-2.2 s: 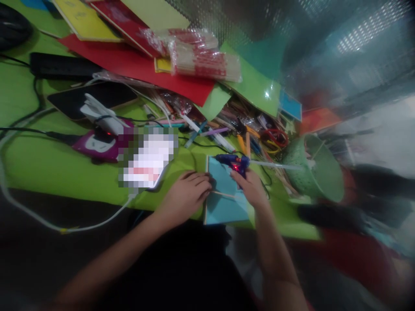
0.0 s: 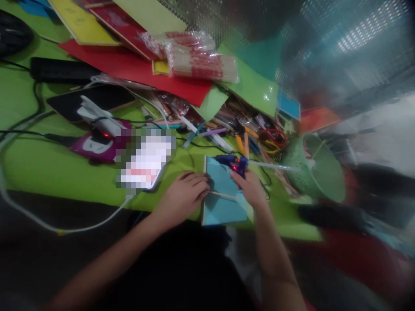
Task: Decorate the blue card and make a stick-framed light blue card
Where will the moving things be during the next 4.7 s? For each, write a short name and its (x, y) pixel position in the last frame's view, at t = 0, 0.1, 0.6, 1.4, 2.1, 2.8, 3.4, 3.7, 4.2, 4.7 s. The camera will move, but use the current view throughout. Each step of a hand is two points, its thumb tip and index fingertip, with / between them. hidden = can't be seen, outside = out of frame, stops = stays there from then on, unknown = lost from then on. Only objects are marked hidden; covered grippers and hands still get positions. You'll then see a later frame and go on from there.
dark blue hot glue gun: (237, 164) (235, 164) (235, 163) (242, 165) (245, 165) (243, 165) (244, 165) (240, 165) (240, 166) (248, 166)
right hand: (230, 171)/(232, 178) (229, 171)/(231, 178) (229, 171)/(230, 176) (234, 172)/(235, 178) (237, 173)/(237, 179) (236, 174)/(237, 178) (236, 174)/(238, 179) (234, 174)/(236, 180) (233, 174)/(235, 180) (240, 175)/(237, 175)

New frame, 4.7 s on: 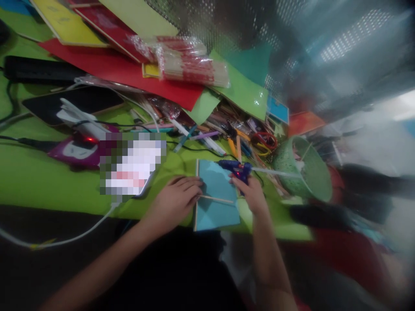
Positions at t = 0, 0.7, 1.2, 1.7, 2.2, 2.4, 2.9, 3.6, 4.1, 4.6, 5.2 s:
dark blue hot glue gun: (240, 169) (239, 170) (239, 170) (243, 171) (243, 171) (243, 171) (242, 170) (249, 172) (252, 173) stops
right hand: (232, 178)/(230, 178) (232, 178)/(235, 183) (233, 178)/(235, 184) (236, 178)/(235, 179) (236, 179)/(237, 183) (236, 179)/(237, 183) (236, 179)/(237, 183) (241, 180)/(245, 187) (245, 181)/(247, 186) (247, 181)/(249, 186) (249, 182)/(250, 187)

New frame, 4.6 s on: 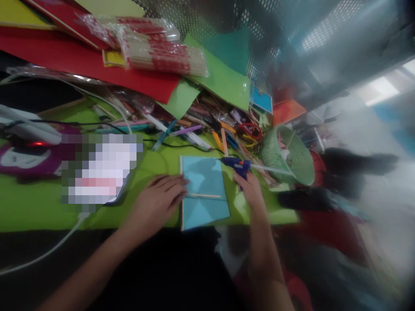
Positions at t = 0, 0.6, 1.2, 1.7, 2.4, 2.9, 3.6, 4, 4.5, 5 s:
dark blue hot glue gun: (241, 166) (242, 167) (239, 167) (234, 166) (232, 166) (240, 166) (239, 167) (238, 167) (255, 170) (273, 189)
right hand: (234, 174)/(236, 179) (235, 174)/(238, 180) (232, 174)/(235, 178) (226, 173)/(229, 178) (227, 174)/(229, 178) (233, 174)/(235, 177) (232, 174)/(235, 179) (230, 175)/(234, 180) (249, 176)/(244, 178) (272, 185)/(262, 193)

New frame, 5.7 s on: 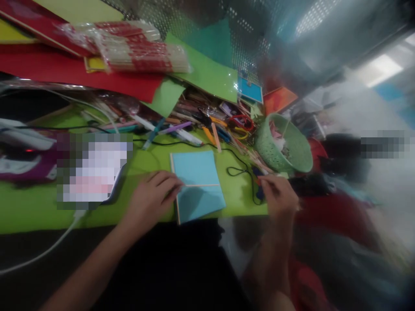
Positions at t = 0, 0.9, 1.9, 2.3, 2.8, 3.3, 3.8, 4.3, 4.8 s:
thin wooden stick: (200, 186) (186, 154) (187, 155) (187, 155) (195, 152) (192, 154) (192, 154) (191, 153) (183, 153)
left hand: (179, 186)/(180, 186) (173, 174)/(177, 169) (173, 174)/(178, 163) (174, 173)/(179, 163) (173, 172)/(178, 160) (173, 173)/(177, 160) (174, 172)/(177, 160) (172, 172)/(178, 159) (164, 168)/(169, 164)
right hand: (264, 182)/(259, 180) (200, 151)/(197, 155) (197, 152)/(194, 157) (198, 152)/(194, 155) (220, 157)/(212, 154) (213, 160)/(205, 154) (211, 161)/(204, 153) (209, 161)/(205, 153) (184, 163)/(177, 154)

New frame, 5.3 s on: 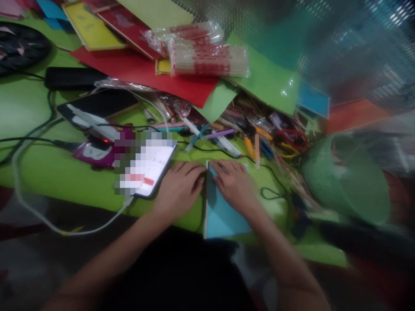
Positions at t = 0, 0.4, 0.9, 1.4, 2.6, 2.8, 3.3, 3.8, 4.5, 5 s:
thin wooden stick: (218, 163) (217, 163) (229, 163) (226, 162) (216, 163) (215, 163) (228, 162) (225, 162) (229, 162) (226, 164)
left hand: (200, 176)/(206, 171) (201, 175)/(205, 164) (207, 177)/(209, 161) (207, 178)/(208, 162) (202, 175)/(204, 170) (203, 176)/(206, 163) (205, 177)/(209, 163) (206, 178)/(207, 163) (204, 177)/(207, 163) (204, 176)/(205, 167)
right hand: (215, 175)/(210, 162) (221, 174)/(217, 159) (249, 175)/(243, 165) (242, 177)/(237, 164) (213, 176)/(208, 162) (220, 177)/(217, 160) (249, 174)/(243, 163) (242, 176)/(238, 164) (256, 172)/(252, 159) (255, 172)/(249, 162)

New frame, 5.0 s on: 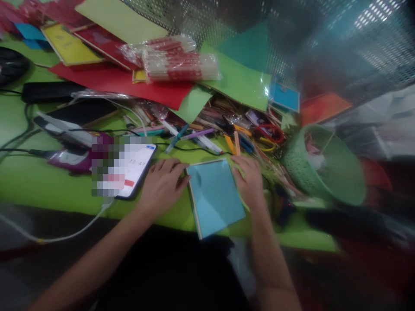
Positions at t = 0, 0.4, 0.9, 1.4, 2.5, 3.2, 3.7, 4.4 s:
thin wooden stick: (207, 162) (199, 164) (197, 164) (196, 164) (205, 162) (208, 160) (208, 161) (199, 162)
left hand: (186, 175)/(187, 166) (186, 174)/(187, 165) (179, 173)/(182, 175) (179, 179)/(183, 172) (185, 181)/(190, 166) (185, 180)/(190, 167) (187, 181)/(190, 167) (181, 175)/(181, 178)
right hand: (234, 167)/(229, 157) (208, 177)/(201, 164) (194, 181)/(188, 166) (196, 179)/(192, 164) (223, 171)/(218, 161) (232, 164)/(227, 155) (231, 165)/(224, 157) (196, 182)/(189, 167)

